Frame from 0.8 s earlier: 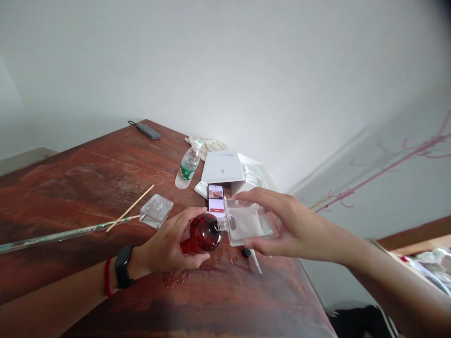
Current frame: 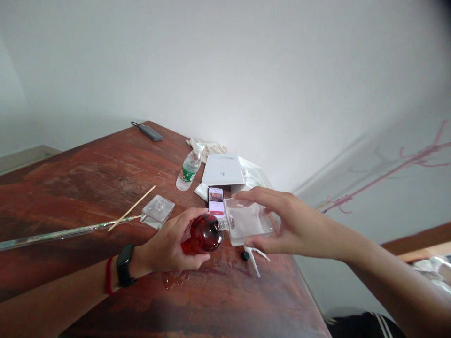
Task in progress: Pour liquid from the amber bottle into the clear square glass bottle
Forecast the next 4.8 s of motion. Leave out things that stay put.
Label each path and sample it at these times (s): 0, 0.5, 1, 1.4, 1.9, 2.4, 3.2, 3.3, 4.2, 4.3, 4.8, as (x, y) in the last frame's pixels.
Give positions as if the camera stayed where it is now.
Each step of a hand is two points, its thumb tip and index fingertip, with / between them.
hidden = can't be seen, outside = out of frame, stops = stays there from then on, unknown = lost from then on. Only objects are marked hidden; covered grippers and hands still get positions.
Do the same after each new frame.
right hand: (247, 242)/(229, 201) (248, 243)/(230, 203) (248, 245)/(230, 203) (248, 247)/(228, 202) (249, 248)/(226, 202) (248, 248)/(225, 201) (246, 246)/(219, 201) (246, 246)/(218, 201) (243, 243)/(215, 202) (242, 244)/(214, 202) (245, 242)/(218, 201)

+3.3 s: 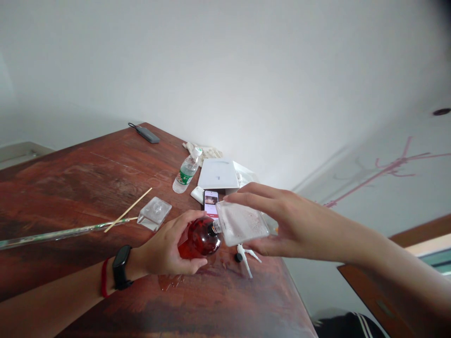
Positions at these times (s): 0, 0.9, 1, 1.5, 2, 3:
round amber bottle: (200, 238) (200, 238) (200, 239) (200, 238) (199, 239) (196, 226)
clear square glass bottle: (244, 223) (241, 224) (241, 224) (242, 222) (241, 230) (220, 251)
left hand: (201, 261)/(207, 215) (201, 261)/(206, 213) (201, 261)/(205, 213) (201, 262)/(206, 212) (201, 261)/(207, 215) (200, 242)/(197, 204)
right hand: (242, 245)/(218, 203) (239, 242)/(214, 204) (239, 243)/(214, 204) (241, 241)/(217, 203) (242, 249)/(234, 208) (216, 263)/(228, 242)

